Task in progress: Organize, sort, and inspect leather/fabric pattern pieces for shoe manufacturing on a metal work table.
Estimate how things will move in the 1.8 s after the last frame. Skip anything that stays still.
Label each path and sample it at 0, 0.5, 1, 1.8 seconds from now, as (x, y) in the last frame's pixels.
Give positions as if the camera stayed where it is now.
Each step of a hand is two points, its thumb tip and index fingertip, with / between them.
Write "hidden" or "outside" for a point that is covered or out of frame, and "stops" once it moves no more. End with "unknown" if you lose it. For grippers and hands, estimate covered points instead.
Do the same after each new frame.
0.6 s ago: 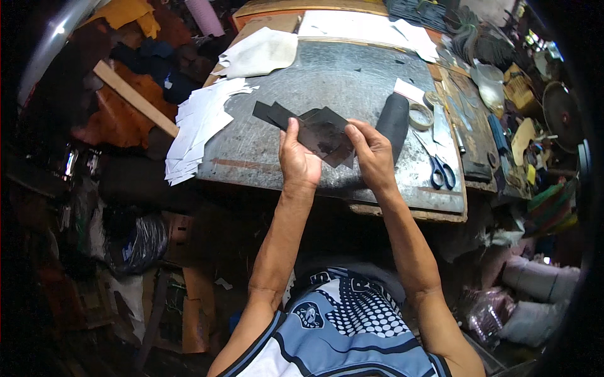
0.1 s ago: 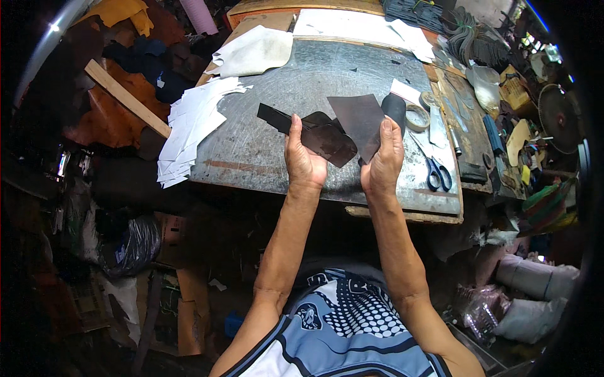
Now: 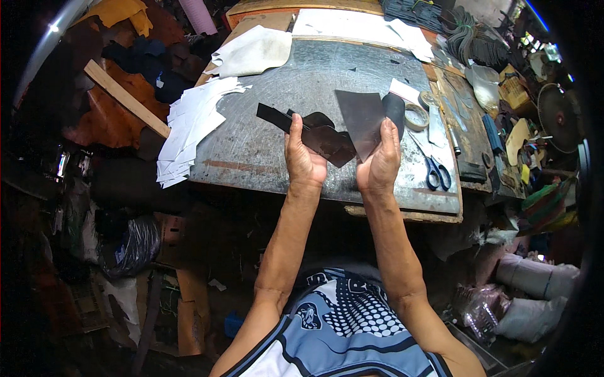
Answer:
bunch of dark leather pattern pieces: (308, 132) (315, 132) (290, 133) (307, 115)
dark brown rectangular leather piece: (362, 120) (381, 108) (365, 143) (346, 138)
left hand: (299, 116)/(306, 114) (309, 120)/(314, 119) (272, 125)/(289, 114) (312, 120)/(331, 121)
right hand: (390, 123)/(380, 115) (402, 121)/(391, 112) (394, 140)/(383, 131) (361, 152)/(364, 132)

